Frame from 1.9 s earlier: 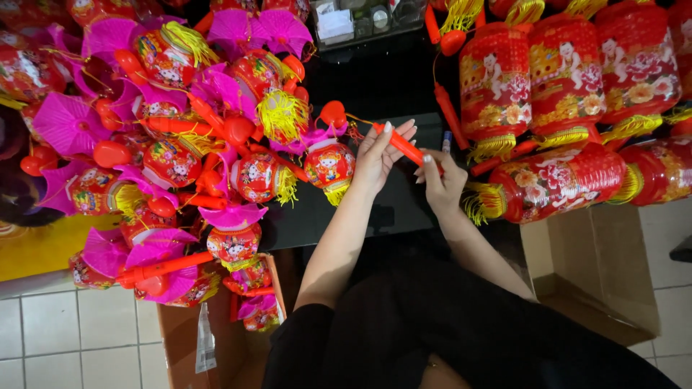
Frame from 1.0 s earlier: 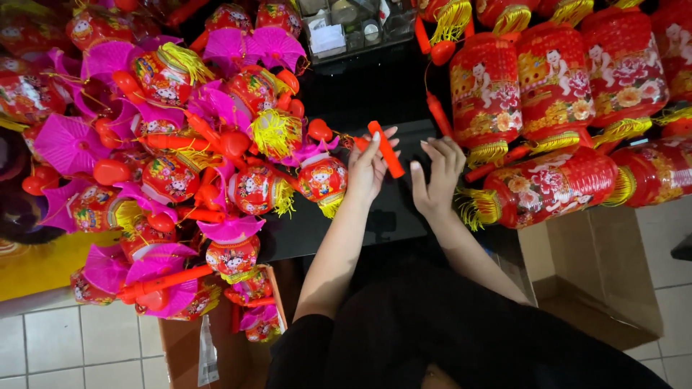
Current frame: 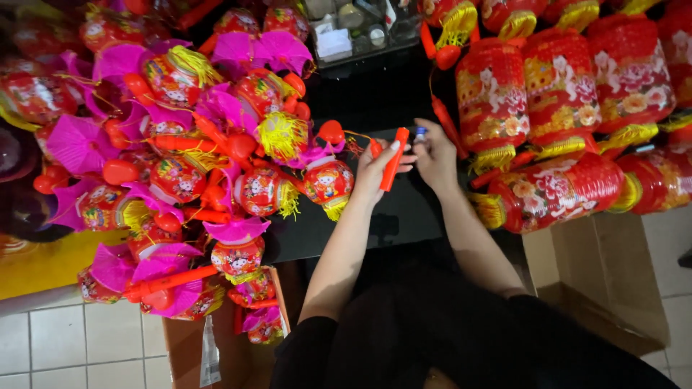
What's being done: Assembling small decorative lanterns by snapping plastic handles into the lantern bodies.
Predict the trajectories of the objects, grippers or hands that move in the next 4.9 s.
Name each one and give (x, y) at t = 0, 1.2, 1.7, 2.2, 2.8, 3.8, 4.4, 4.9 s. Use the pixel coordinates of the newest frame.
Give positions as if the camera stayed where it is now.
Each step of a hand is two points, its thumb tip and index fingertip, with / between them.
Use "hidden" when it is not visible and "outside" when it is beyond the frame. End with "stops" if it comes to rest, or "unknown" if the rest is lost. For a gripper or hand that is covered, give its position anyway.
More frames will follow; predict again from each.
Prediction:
red plastic tube handle: (395, 159) (412, 160) (406, 157) (409, 149) (398, 153) stops
small blue and white battery: (419, 134) (434, 142) hidden hidden hidden hidden hidden hidden
left hand: (398, 143)/(391, 147) (419, 167)/(398, 161) (414, 155)/(397, 157) (381, 141)/(388, 142) (378, 135)/(381, 128) (386, 138)/(383, 129) stops
right hand: (413, 143)/(416, 120) (437, 141)/(430, 135) (425, 136)/(415, 123) (424, 134)/(417, 129) (391, 155)/(396, 143) (392, 159)/(399, 148) (396, 157)/(399, 142) (391, 161)/(396, 143)

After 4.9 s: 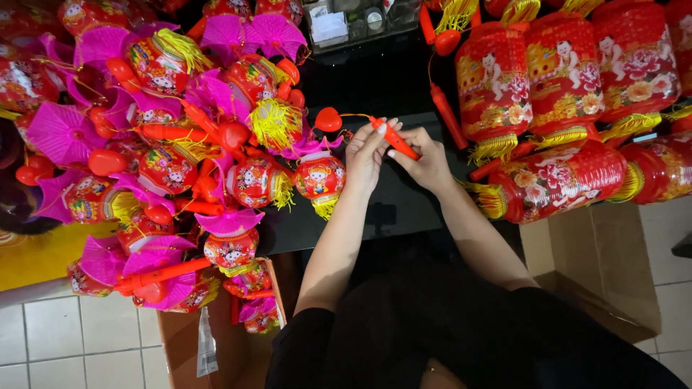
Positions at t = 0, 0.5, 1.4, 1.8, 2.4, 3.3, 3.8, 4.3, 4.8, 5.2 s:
right hand: (390, 152)/(395, 133) (395, 146)/(392, 134) (398, 144)/(395, 133) (401, 143)/(397, 129) (400, 143)/(400, 138) (397, 147)/(393, 140) (401, 141)/(393, 135) (395, 146)/(395, 131) (390, 154)/(393, 136) (395, 149)/(392, 142)

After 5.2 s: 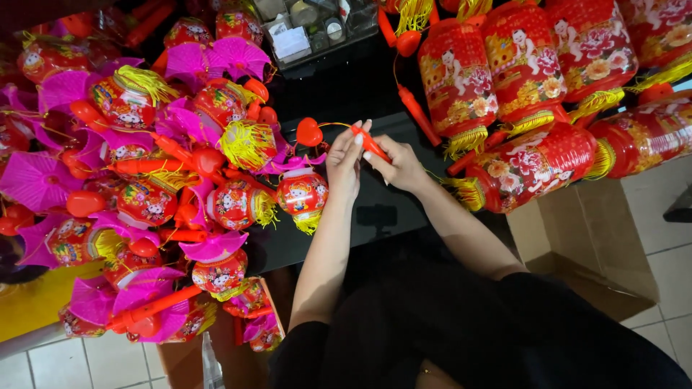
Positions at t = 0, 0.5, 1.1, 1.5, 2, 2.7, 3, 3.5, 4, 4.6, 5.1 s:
small round red lantern with pink canopy and yellow tassel: (303, 193) (303, 193) (306, 188) (340, 157) (380, 235) (369, 208) (371, 205) (368, 212) (366, 208) (336, 178) (318, 178)
red plastic tube handle: (372, 146) (371, 143) (376, 133) (406, 148) (426, 167) (398, 170) (416, 195) (413, 219) (413, 217) (391, 160) (383, 160)
left hand: (362, 138)/(360, 122) (364, 137)/(364, 123) (370, 143)/(365, 124) (379, 225)/(373, 198) (375, 229)/(366, 174) (365, 221)/(356, 181) (380, 236)/(350, 173) (356, 236)/(367, 242) (363, 238)/(362, 200) (320, 167)/(324, 168) (373, 204)/(349, 188)
right hand: (368, 154)/(364, 148) (370, 149)/(367, 149) (377, 144)/(372, 144) (403, 149)/(384, 133) (445, 141)/(400, 143) (398, 178)/(387, 161) (408, 206)/(394, 181) (422, 243)/(407, 252) (415, 229)/(396, 218) (392, 139)/(373, 141) (386, 152)/(367, 145)

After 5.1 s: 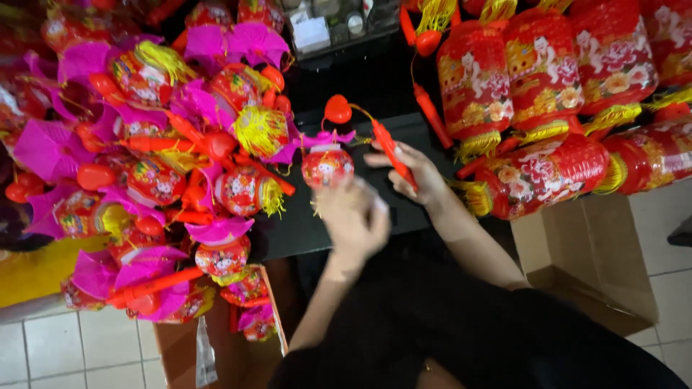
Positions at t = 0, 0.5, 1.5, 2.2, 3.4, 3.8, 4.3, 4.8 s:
small round red lantern with pink canopy and yellow tassel: (328, 168) (307, 161) stops
red plastic tube handle: (394, 156) (396, 153) (395, 150) (396, 146) (393, 154) (377, 166) (385, 143) (426, 142)
left hand: (381, 197)/(359, 179) (378, 126)/(395, 120) (367, 125)/(379, 121) (367, 123)/(380, 121) (357, 123)/(373, 125) (354, 119)/(371, 125) (373, 124)/(383, 140) (376, 128)/(387, 138)
right hand: (397, 147)/(379, 139) (401, 143)/(387, 151) (397, 160)/(409, 146) (407, 152)/(405, 145) (392, 162)/(401, 155) (371, 173)/(373, 163) (404, 118)/(392, 120) (408, 135)/(405, 137)

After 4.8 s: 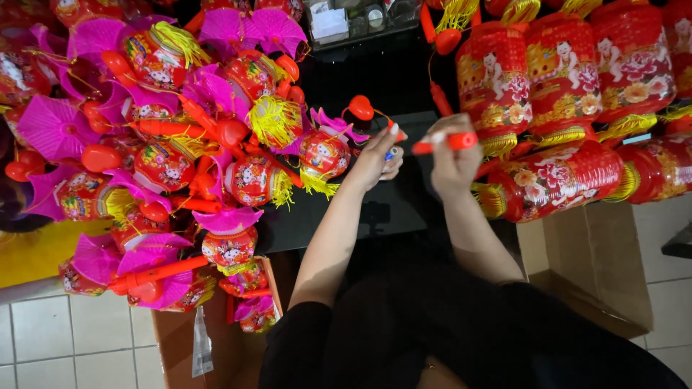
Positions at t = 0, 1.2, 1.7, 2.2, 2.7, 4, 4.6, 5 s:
red plastic tube handle: (449, 142) (407, 95) (408, 168) (400, 151) (406, 152) (405, 146) stops
small blue and white battery: (422, 148) (393, 82) (399, 88) stops
left hand: (394, 125)/(404, 137) (361, 119)/(378, 128) (389, 133)/(399, 122) (374, 122)/(384, 118) (383, 126)/(388, 114) (387, 126)/(387, 114) (389, 128)/(390, 109) (394, 131)/(396, 112)
right hand: (430, 134)/(427, 136) (404, 99)/(411, 92) (401, 169)/(402, 165) (402, 161)/(403, 162) (404, 162)/(412, 151) (402, 154)/(409, 144) (404, 156)/(412, 139) (405, 153)/(416, 137)

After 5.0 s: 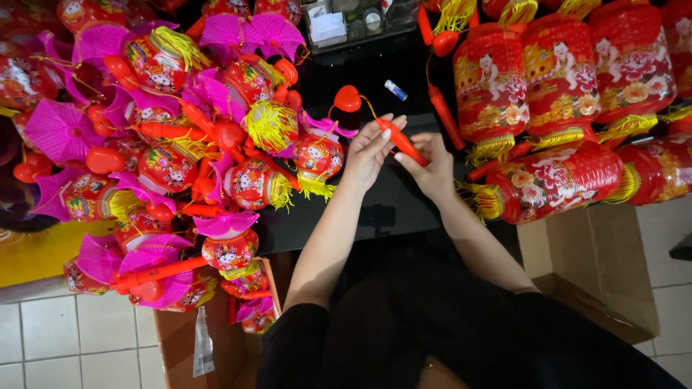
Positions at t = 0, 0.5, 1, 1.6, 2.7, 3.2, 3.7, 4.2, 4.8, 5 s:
small round red lantern with pink canopy and yellow tassel: (320, 156) (320, 156) (320, 156) (320, 156) (320, 156) (364, 157) (379, 170) (390, 185) (374, 146) (373, 136)
red plastic tube handle: (405, 146) (408, 146) (405, 145) (402, 144) (408, 152) (418, 158) (461, 176) (462, 123) (411, 133) (410, 132)
left hand: (389, 133)/(391, 114) (394, 135)/(396, 116) (393, 136)/(396, 116) (393, 134)/(395, 116) (395, 146)/(398, 125) (423, 184)/(411, 140) (361, 186)/(353, 155) (368, 219)/(378, 152) (349, 155)/(361, 143) (344, 150)/(361, 134)
right hand: (401, 154)/(412, 138) (402, 154)/(411, 145) (401, 154)/(408, 143) (409, 147)/(408, 149) (398, 159)/(405, 146) (427, 167)/(416, 157) (469, 164)/(431, 162) (479, 111)/(460, 85) (406, 125)/(396, 122) (400, 127)/(388, 123)

